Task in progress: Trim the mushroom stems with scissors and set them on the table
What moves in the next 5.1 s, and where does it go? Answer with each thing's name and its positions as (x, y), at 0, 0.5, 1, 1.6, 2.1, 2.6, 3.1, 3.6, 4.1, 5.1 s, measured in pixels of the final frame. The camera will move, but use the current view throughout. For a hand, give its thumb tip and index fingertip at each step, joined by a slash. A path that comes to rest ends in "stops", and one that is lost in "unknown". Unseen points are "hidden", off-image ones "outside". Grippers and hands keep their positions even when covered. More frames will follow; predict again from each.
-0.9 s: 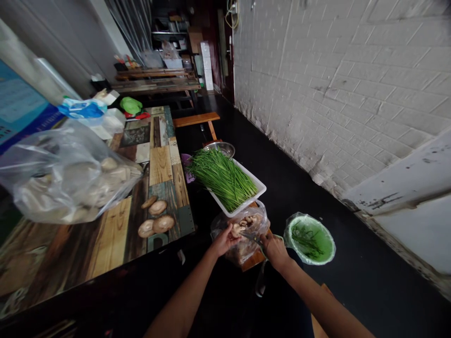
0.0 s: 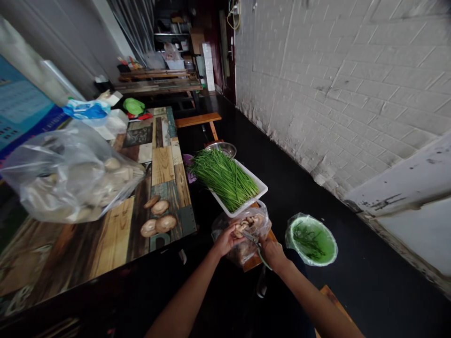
green-handled scissors: (258, 246) (261, 244) (247, 231) (252, 233) (256, 238) (261, 243) (277, 231) (277, 242) (269, 271) (272, 274)
small clear bag of mushrooms: (242, 236) (242, 236) (242, 236) (242, 236) (242, 236) (246, 233) (260, 223) (257, 243) (255, 248) (250, 250)
brown mushroom: (238, 231) (237, 231) (237, 231) (199, 201) (144, 202) (148, 204) stops
left hand: (236, 226)/(238, 222) (236, 225)/(237, 222) (235, 222)/(235, 223) (200, 205)/(199, 197) (144, 197)/(145, 193) (254, 246)/(251, 236) (266, 241)/(267, 242) (255, 267)/(248, 267) (250, 250)/(247, 241) (249, 258)/(244, 246)
right hand: (259, 250)/(259, 240) (258, 242)/(257, 239) (245, 228)/(246, 221) (256, 237)/(253, 224) unknown

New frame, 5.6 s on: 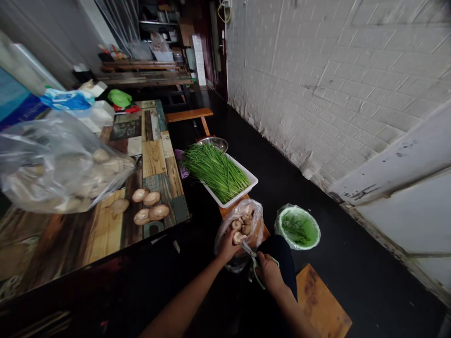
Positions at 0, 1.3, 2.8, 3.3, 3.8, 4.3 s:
green-handled scissors: (254, 257) (253, 254) (252, 252) (251, 242) (238, 236) (252, 227)
right hand: (255, 269)/(256, 257) (256, 260)/(255, 253) (255, 261)/(255, 249) (252, 242)/(249, 229) (240, 238)/(236, 226) (252, 223)/(254, 218)

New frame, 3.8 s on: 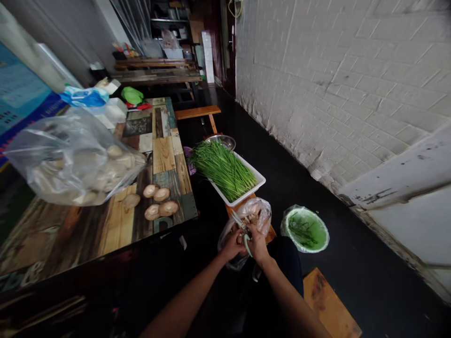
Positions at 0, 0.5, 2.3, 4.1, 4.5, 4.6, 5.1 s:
green-handled scissors: (245, 236) (259, 228) (259, 248) hidden (258, 250) stops
brown mushroom: (240, 238) (236, 235) (143, 205) stops
left hand: (246, 248)/(247, 232) (242, 241)/(241, 228) (243, 231)/(242, 229) (241, 228)/(241, 225) (239, 225)/(240, 221) stops
right hand: (247, 238)/(243, 225) (259, 224)/(261, 218) (265, 256)/(262, 246) unknown

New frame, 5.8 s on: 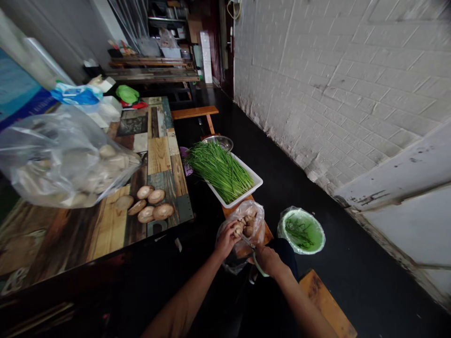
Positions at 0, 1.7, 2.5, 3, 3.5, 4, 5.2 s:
green-handled scissors: (254, 254) hidden (252, 236) (252, 249) (254, 254) (259, 254) hidden
small clear bag of mushrooms: (242, 236) (242, 236) (242, 236) (242, 236) (241, 231) (256, 224) hidden
brown mushroom: (237, 229) (231, 236) (125, 207) (133, 227) stops
left hand: (236, 228)/(236, 221) (228, 226)/(234, 229) (124, 205)/(122, 202) (210, 219)/(211, 215) (223, 223)/(220, 227) (245, 215)/(240, 218) unknown

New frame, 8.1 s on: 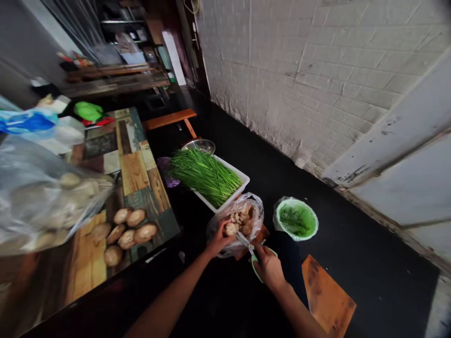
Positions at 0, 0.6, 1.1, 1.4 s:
green-handled scissors: (252, 250) (248, 243) (249, 237) (249, 237)
right hand: (257, 259)/(253, 245) (254, 246)/(252, 242) (256, 241)/(252, 234) (256, 239)/(251, 233)

